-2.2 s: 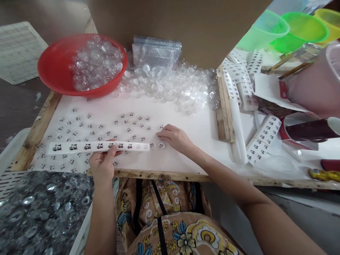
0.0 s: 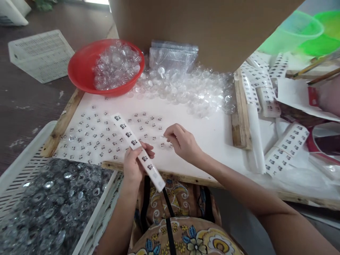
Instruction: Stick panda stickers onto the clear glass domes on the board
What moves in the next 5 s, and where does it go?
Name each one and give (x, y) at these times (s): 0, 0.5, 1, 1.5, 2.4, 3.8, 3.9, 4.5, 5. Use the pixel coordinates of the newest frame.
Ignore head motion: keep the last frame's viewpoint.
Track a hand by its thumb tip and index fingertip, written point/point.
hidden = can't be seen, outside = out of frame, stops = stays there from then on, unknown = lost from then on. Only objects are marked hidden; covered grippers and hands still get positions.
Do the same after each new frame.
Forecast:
white strip of panda stickers: (138, 152) (144, 152) (143, 153) (144, 153) (143, 152) (129, 147) (130, 146) (134, 142) (135, 142)
left hand: (141, 148)/(145, 147) (157, 150)/(154, 155) (155, 153)/(152, 158) (155, 154)/(152, 158) (151, 151)/(152, 154) (147, 145)/(145, 143) (148, 145)/(146, 142) (147, 141)/(145, 139) (148, 142)/(146, 141)
right hand: (170, 134)/(168, 138) (163, 146)/(162, 150) (168, 150)/(163, 151) (165, 158)/(155, 155) (162, 142)/(165, 141) (159, 146)/(158, 146) (161, 144)/(160, 145) (191, 128)/(195, 130) (190, 131)/(191, 132)

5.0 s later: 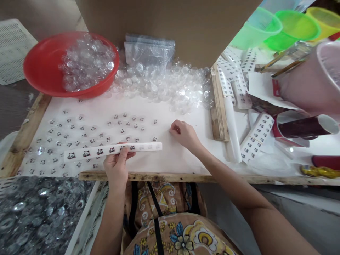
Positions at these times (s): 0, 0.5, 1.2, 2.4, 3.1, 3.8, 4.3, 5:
white strip of panda stickers: (113, 149) (82, 165) (56, 195) outside outside outside outside outside
left hand: (127, 148)/(125, 146) (96, 160)/(92, 158) (58, 193)/(59, 186) outside outside outside outside outside
right hand: (172, 131)/(173, 131) (160, 150)/(162, 122) (53, 172)/(47, 153) (96, 119)/(96, 105) (64, 130)/(64, 113) (87, 170)/(65, 145) (46, 160)/(36, 154) (26, 170)/(27, 151)

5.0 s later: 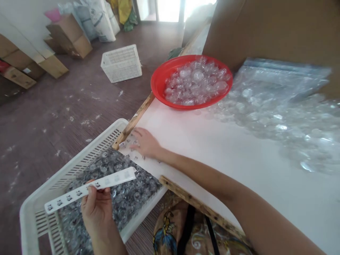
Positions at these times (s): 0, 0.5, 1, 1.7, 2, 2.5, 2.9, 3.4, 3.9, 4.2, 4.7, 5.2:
white strip of panda stickers: (91, 187) (113, 179) (137, 170) (167, 146) (159, 144) (160, 146) (159, 145) (160, 145) (153, 154) (158, 169) (156, 163) (163, 147)
right hand: (129, 146)/(131, 132) (112, 172)/(112, 171) (264, 113)/(279, 101) (244, 154)/(243, 137) (245, 149)/(243, 138) (226, 161)/(218, 160) (224, 179)/(212, 177) (223, 173)/(216, 164) (220, 166)/(213, 159) (182, 144)/(176, 136) (170, 132)/(164, 132) (204, 157)/(200, 151)

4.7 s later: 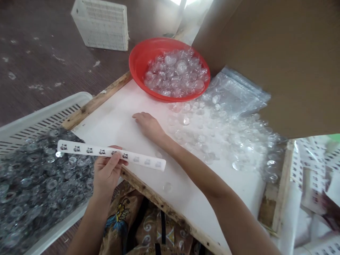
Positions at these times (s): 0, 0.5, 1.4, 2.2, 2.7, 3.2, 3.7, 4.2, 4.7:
white strip of panda stickers: (112, 153) (125, 137) (127, 136) (73, 149) (83, 151) (122, 141) (124, 140) stops
left hand: (119, 155)/(120, 151) (128, 135)/(127, 132) (133, 134)/(130, 134) (76, 144)/(79, 147) (89, 147)/(88, 145) (133, 139)/(129, 136) (136, 139)/(133, 136) stops
right hand: (138, 121)/(132, 120) (165, 152)/(163, 146) (163, 167)/(158, 162) (171, 148)/(167, 145) (145, 144)/(138, 143) (174, 177)/(168, 174) (189, 175)/(186, 169) (195, 172)/(191, 172) (181, 171)/(180, 166)

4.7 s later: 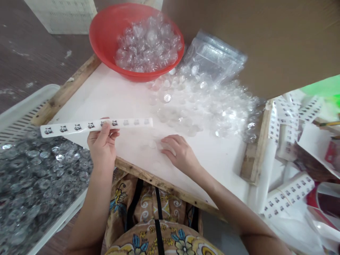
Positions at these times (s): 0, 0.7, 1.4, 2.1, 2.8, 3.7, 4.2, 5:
right hand: (165, 148)/(164, 144) (157, 161)/(150, 159) (169, 140)/(165, 135) (180, 133)/(177, 129) (169, 154)/(165, 148) (172, 127)/(168, 122) (180, 137)/(178, 134) (171, 147)/(169, 138)

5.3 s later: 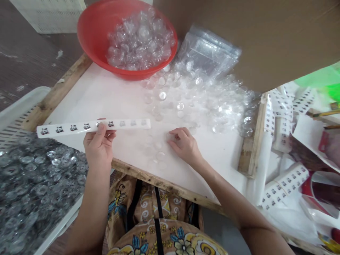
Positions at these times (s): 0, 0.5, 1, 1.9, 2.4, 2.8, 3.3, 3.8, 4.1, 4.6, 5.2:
right hand: (171, 140)/(170, 135) (177, 142)/(178, 140) (171, 141)/(169, 133) (170, 128)/(168, 123) (177, 127)/(173, 125) (168, 127)/(167, 121) (164, 127)/(165, 124) (156, 120)/(151, 119) (161, 124)/(160, 125) (169, 120)/(176, 129) (167, 128)/(167, 122)

